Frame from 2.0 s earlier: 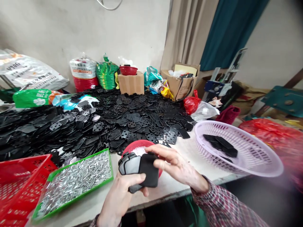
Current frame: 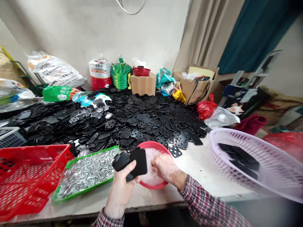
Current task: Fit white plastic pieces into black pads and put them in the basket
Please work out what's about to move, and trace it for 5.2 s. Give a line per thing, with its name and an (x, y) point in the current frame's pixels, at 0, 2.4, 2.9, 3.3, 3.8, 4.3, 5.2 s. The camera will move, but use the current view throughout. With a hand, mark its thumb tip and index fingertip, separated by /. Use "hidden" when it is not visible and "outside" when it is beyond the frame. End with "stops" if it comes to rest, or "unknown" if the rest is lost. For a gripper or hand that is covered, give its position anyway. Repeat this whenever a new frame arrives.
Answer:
stack of black pads: (126, 163) (129, 160) (126, 162) (128, 163) (131, 164) (133, 166) (127, 164)
black pad: hidden (141, 159) (139, 161) (142, 164) (146, 168) (149, 174) hidden
right hand: (156, 167)/(156, 169) (160, 167)/(159, 171) (154, 161)/(152, 164) (150, 150)/(145, 152) (152, 150)/(147, 144) (153, 159)/(145, 150) unknown

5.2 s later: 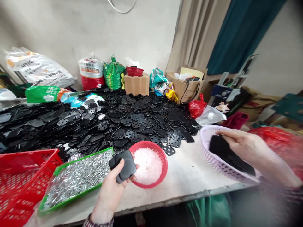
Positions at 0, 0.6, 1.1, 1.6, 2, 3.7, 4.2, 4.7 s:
black pad: (126, 165) (132, 165) (136, 166) (137, 169) (137, 170) hidden hidden hidden
black pad: hidden hidden hidden hidden hidden (128, 167) (136, 168) (138, 171)
left hand: (126, 159)/(129, 155) (133, 161)/(128, 156) (136, 161)/(130, 157) (137, 164)/(132, 159) (138, 165)/(134, 159) (129, 162)/(131, 157) (141, 164)/(139, 156) (143, 167)/(142, 159)

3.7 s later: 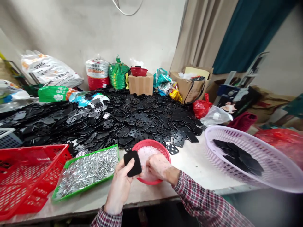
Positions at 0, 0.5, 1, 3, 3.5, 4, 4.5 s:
black pad: (133, 163) (140, 164) (142, 166) hidden hidden hidden hidden
black pad: hidden hidden hidden (180, 134) (172, 127) (139, 147) (141, 147)
left hand: (134, 158)/(136, 154) (145, 160)/(144, 153) (147, 163)/(147, 156) unknown

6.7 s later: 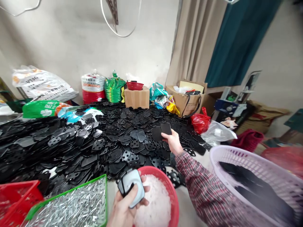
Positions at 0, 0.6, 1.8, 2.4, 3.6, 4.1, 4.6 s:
stack of black pads: (131, 187) (129, 196) (116, 201) (125, 213) outside outside outside
black pad: (166, 131) (159, 178) hidden hidden hidden hidden hidden
left hand: (138, 183)/(139, 178) (139, 202)/(134, 190) (126, 193)/(124, 179) (145, 216)/(140, 196) outside outside unknown
right hand: (160, 132)/(162, 129) (156, 181)/(152, 171) (173, 148)/(173, 139) (142, 203)/(134, 182) (153, 209)/(148, 209) outside (93, 219)/outside

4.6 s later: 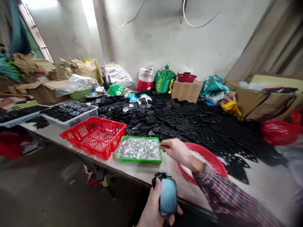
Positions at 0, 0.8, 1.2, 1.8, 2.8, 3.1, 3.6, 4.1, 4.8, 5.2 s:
stack of black pads: (175, 186) (182, 170) (188, 172) (195, 175) (184, 167) (182, 166) (180, 164) (185, 166) (189, 164) (190, 167)
black pad: hidden (187, 173) (192, 176) (201, 179) hidden hidden hidden hidden hidden hidden
black pad: hidden hidden hidden hidden (188, 170) (189, 171) (188, 168) (195, 173) (200, 170) (202, 174)
small white plastic piece: hidden (199, 159) (206, 161) hidden hidden hidden hidden hidden hidden hidden
right hand: (163, 148)/(160, 153) (202, 158)/(197, 159) (207, 162)/(202, 162) (215, 170)/(204, 158) outside/(301, 172) (206, 175)/(201, 177) (203, 163)/(199, 164) (206, 156)/(200, 154) (206, 155)/(203, 155) (209, 156)/(204, 152)

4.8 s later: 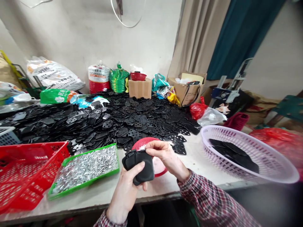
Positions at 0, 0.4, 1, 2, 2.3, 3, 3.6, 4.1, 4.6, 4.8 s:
stack of black pads: (134, 165) (135, 168) (137, 172) (131, 164) (132, 164) (131, 162) (132, 164) (136, 173) (137, 171) (138, 167)
black pad: (144, 167) (145, 171) (145, 177) (216, 146) hidden hidden hidden hidden hidden hidden
black pad: hidden hidden hidden (137, 164) (140, 165) (142, 164) (142, 167) (144, 182) (148, 185) (160, 166)
right hand: (146, 150)/(145, 151) (149, 151)/(146, 147) (151, 163)/(144, 152) (213, 140)/(207, 138) (153, 167)/(151, 165) (150, 147)/(147, 149) (150, 152)/(149, 158) (153, 170)/(145, 162) (152, 167)/(146, 167) (170, 152)/(163, 149)

